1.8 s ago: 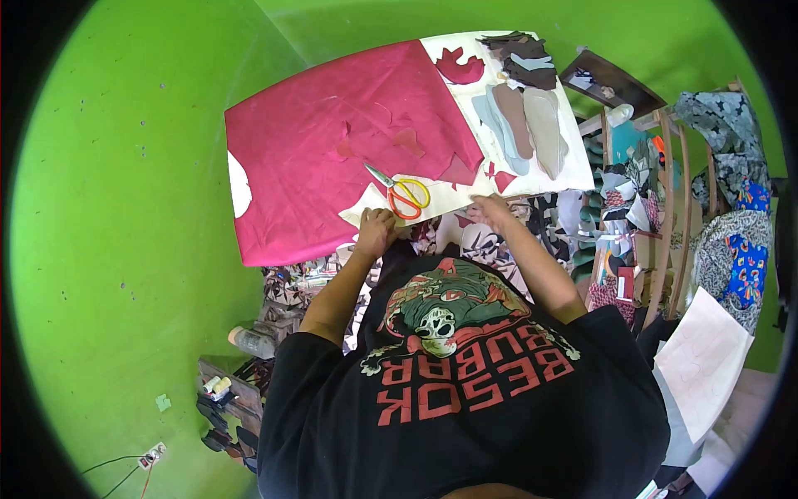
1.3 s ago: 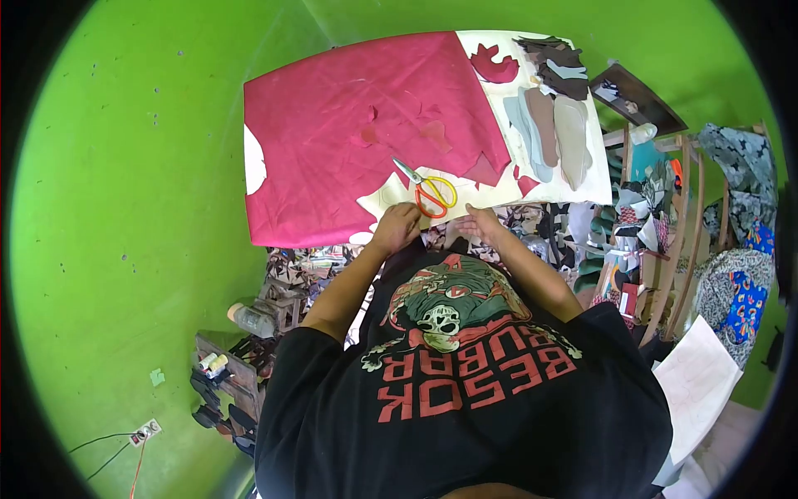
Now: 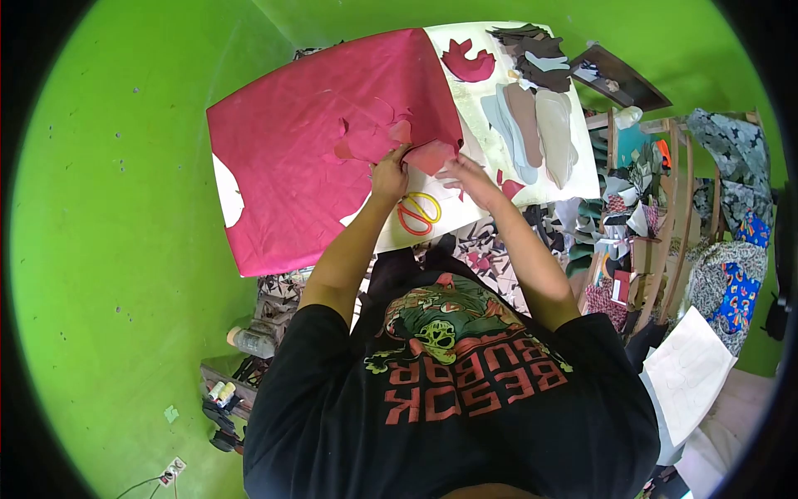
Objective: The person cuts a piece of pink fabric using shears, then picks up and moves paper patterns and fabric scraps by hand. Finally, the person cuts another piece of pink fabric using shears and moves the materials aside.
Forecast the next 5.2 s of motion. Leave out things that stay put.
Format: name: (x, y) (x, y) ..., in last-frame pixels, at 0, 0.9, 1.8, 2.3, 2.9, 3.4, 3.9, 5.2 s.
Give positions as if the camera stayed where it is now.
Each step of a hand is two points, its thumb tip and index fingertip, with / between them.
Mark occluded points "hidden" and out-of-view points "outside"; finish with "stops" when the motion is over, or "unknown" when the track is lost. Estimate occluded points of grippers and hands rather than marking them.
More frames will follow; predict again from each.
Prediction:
orange and yellow handled shears: (414, 210) (441, 202) (513, 179) (579, 206) (668, 230) (666, 222) (672, 253) (661, 242)
large pink fabric sheet: (330, 143) (299, 140) (293, 135) (300, 138) (313, 145) (346, 148) (321, 160) (321, 160)
cream sheet with traced outlines: (446, 206) (446, 206) (420, 183) (467, 196) (609, 202) (606, 198) (610, 210) (608, 212)
tan sheet with traced outlines: hidden (419, 102) (419, 102) (419, 102) (419, 102) (419, 102) (419, 102) (408, 206)
left hand: (406, 162)/(410, 144) (352, 127)/(342, 150) (344, 100)/(342, 100) (364, 104)/(358, 116) (390, 133)/(392, 114) (430, 186)/(418, 166) (508, 220)/(495, 212) (462, 194)/(469, 184)
right hand: (442, 165)/(440, 156) (428, 208)/(428, 195) (494, 170)/(495, 163) (562, 176)/(554, 164) (679, 188)/(665, 167) (664, 179)/(644, 164) (676, 213)/(659, 190) (658, 196)/(653, 192)

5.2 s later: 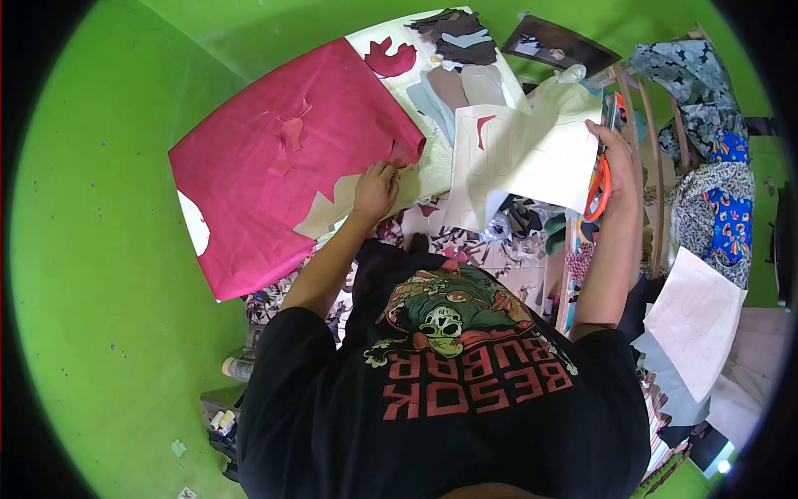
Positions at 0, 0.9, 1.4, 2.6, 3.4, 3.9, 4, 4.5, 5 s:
orange and yellow handled shears: (603, 168) (566, 132) (560, 134) (608, 215) (559, 266) (537, 286) (531, 291) (548, 242) (522, 202)
large pink fabric sheet: (287, 162) (287, 162) (287, 162) (287, 162) (287, 162) (287, 162) (287, 162) (287, 162) (255, 162)
cream sheet with traced outlines: (530, 152) (505, 133) (498, 127) (545, 154) (513, 195) (503, 198) (509, 187) (516, 168) (494, 160)
tan sheet with traced outlines: (343, 202) (302, 131) (334, 113) (358, 138) (358, 138) (358, 138) (358, 138) (358, 138) (352, 130)
left hand: (392, 180)/(397, 169) (244, 64)/(251, 55) (370, 155)/(378, 134) (474, 191)/(488, 173) (536, 262)/(538, 211) (519, 180)/(513, 170) (518, 166)/(514, 151) (536, 220)/(534, 194) (433, 148)/(396, 129)
right hand: (589, 123)/(587, 123) (548, 85)/(543, 87) (538, 86)/(534, 83) (614, 169)/(601, 168) (528, 242)/(520, 236) (519, 243)/(512, 238) (522, 257)/(515, 253) (540, 203)/(533, 195) (515, 164)/(508, 168)

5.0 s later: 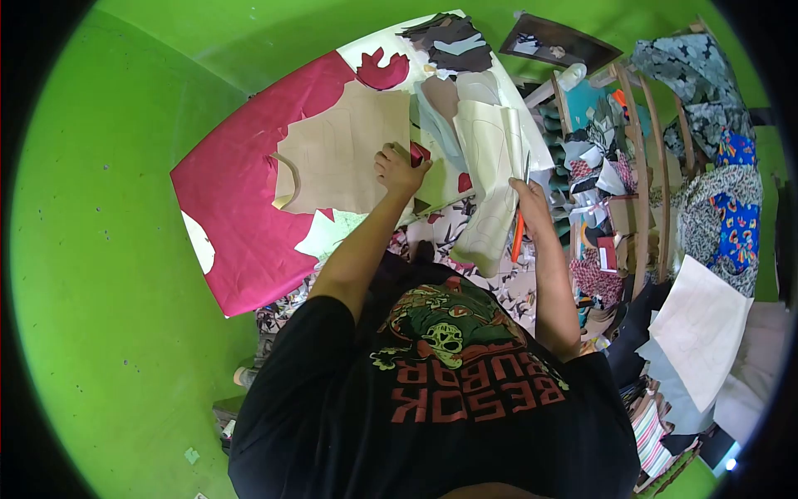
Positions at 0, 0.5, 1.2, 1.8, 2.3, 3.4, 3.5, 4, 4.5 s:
orange and yellow handled shears: (519, 218) (503, 205) (442, 181) (411, 176) (364, 165) (435, 174) (430, 179) (408, 186) (412, 193)
large pink fabric sheet: (252, 187) (249, 189) (236, 188) (234, 187) (236, 174) (239, 187) stops
cream sheet with traced outlines: (490, 175) (476, 170) (376, 190) (372, 204) (369, 203) (372, 234) stops
tan sheet with traced outlines: (345, 150) (337, 152) (292, 187) (295, 167) (284, 172) (337, 148) (337, 148) (337, 158) (333, 157)
left hand: (429, 163)/(390, 146) (406, 160)/(396, 144) (296, 128)/(288, 106) (315, 141)/(311, 119) (284, 124)/(277, 107) (347, 186)/(350, 164) (322, 186)/(312, 165) (271, 198)/(268, 197) (284, 208)/(271, 193)
right hand: (511, 179)/(505, 183) (483, 172)/(479, 170) (418, 158)/(417, 158) (390, 156)/(407, 141) (339, 145)/(356, 126) (415, 142)/(419, 140) (408, 150)/(414, 146) (397, 169)/(414, 154) (400, 177)/(415, 159)

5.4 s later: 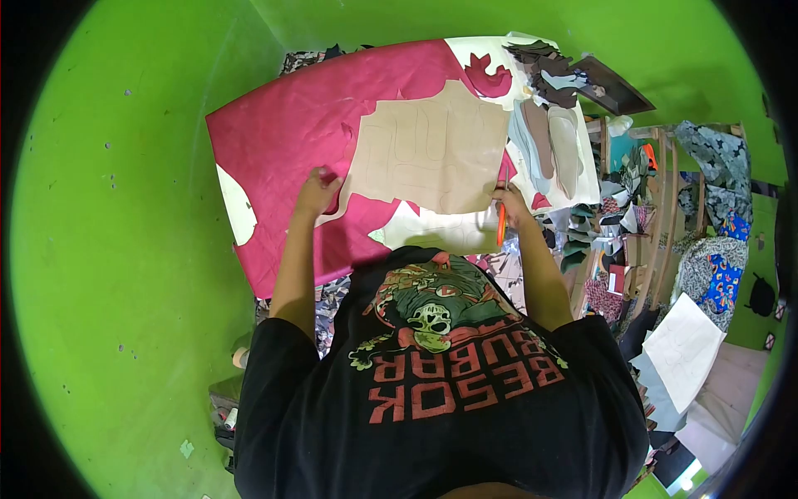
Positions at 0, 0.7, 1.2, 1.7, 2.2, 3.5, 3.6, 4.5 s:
orange and yellow handled shears: (503, 210) (517, 250) (533, 244) (538, 231) (538, 242) (495, 238) (491, 237) (484, 236)
tan sheet with traced outlines: (428, 150) (402, 158) (410, 160) (411, 158) (414, 160) (430, 158) (428, 159) (436, 166)
left hand: (346, 186)/(324, 174) (332, 202)/(325, 203) (427, 219)/(429, 222) (421, 207)/(426, 210) (429, 200)/(432, 197) (456, 186)/(454, 179) (456, 186)/(452, 180) (465, 211)/(464, 213)
right hand: (491, 193)/(492, 188) (523, 248)/(509, 224) (541, 252)/(519, 237) (537, 234)/(519, 222) (539, 245)/(528, 243) (495, 240)/(484, 239) (488, 236)/(477, 235) (482, 237)/(472, 235)

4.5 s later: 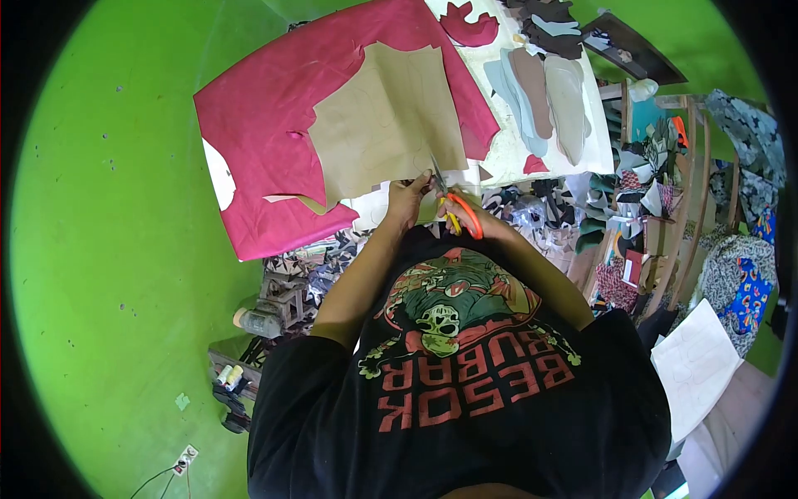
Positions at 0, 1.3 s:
orange and yellow handled shears: (450, 201) (471, 201)
left hand: (427, 171)/(428, 174) (388, 160)/(396, 150)
right hand: (444, 202)/(439, 199) (465, 202)/(461, 200)

